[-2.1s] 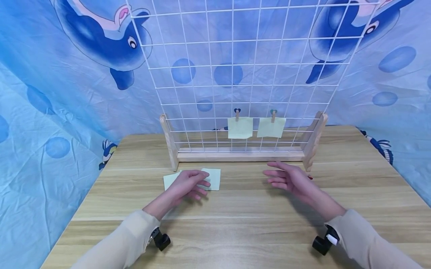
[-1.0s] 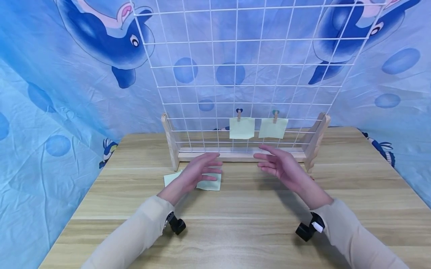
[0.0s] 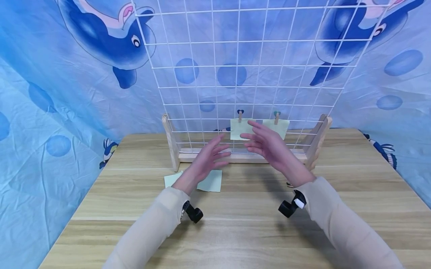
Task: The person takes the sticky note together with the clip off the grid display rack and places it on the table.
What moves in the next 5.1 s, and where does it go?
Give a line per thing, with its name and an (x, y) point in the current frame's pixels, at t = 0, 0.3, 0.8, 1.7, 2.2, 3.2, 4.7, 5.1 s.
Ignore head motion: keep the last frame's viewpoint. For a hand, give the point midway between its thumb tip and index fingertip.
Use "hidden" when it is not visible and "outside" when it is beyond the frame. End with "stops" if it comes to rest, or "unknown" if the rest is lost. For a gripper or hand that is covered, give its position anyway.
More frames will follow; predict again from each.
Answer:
pale green sticky note: (239, 129) (239, 129) (239, 129) (233, 130) (232, 130) (234, 130) (234, 138) (233, 145)
wooden clip with dark blue decoration: (240, 116) (240, 116) (240, 116) (240, 116) (240, 116) (241, 114) (262, 128) (265, 134)
left hand: (219, 136) (220, 132) (221, 127) (228, 132) (230, 131) (229, 132) (219, 144) (218, 150)
right hand: (247, 124) (243, 118) (237, 113) (235, 115) (235, 114) (236, 112) (256, 128) (259, 134)

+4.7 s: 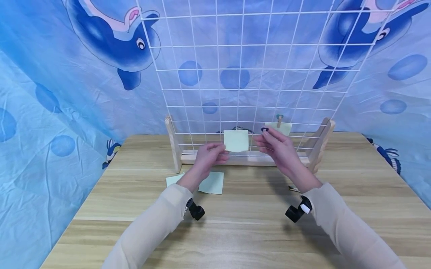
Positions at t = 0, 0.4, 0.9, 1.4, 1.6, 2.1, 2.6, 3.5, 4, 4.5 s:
pale green sticky note: (236, 140) (236, 147) (238, 157) (241, 169) (241, 173) (243, 179) (245, 186) (247, 194) stops
wooden clip with dark blue decoration: (265, 131) (268, 137) (269, 151) (272, 167) (273, 172) (281, 188) (290, 194) (290, 209) stops
left hand: (222, 146) (220, 152) (223, 161) (225, 171) (225, 174) (228, 177) (231, 183) (231, 184) (233, 178) (243, 166)
right hand: (258, 131) (262, 137) (264, 153) (268, 168) (270, 175) (277, 191) (287, 196) (288, 192) (287, 186) (287, 169)

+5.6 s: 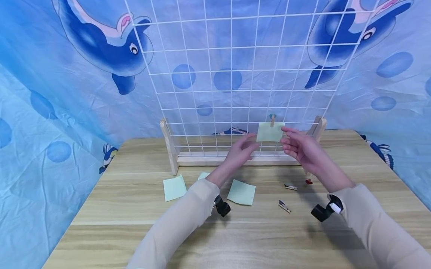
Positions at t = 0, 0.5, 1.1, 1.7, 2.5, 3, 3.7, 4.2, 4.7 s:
pale green sticky note: (271, 132) (271, 132) (271, 132) (271, 132) (266, 138) (266, 136) (266, 139) (259, 144) (255, 152)
wooden clip with teal decoration: (273, 120) (273, 120) (273, 120) (272, 118) (271, 118) (271, 118) (274, 116) (276, 122) (278, 133)
left hand: (255, 139) (257, 134) (258, 131) (258, 133) (258, 137) (258, 138) (255, 143) (248, 149) (243, 156)
right hand: (280, 131) (273, 121) (268, 118) (267, 116) (266, 118) (265, 117) (269, 114) (271, 121) (273, 132)

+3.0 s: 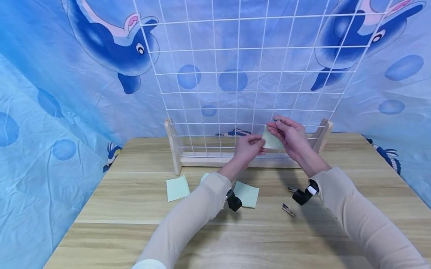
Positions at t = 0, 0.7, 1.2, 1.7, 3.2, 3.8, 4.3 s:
pale green sticky note: (272, 138) (272, 141) (265, 146) (261, 154) (217, 185) (201, 204) (196, 212)
wooden clip with teal decoration: (277, 120) (280, 118) (282, 124) (284, 135) (289, 183) (299, 192) (304, 197)
left hand: (263, 140) (260, 145) (253, 151) (247, 158) (203, 191) (186, 208) (182, 214)
right hand: (271, 119) (275, 116) (277, 122) (279, 134) (285, 183) (295, 193) (303, 199)

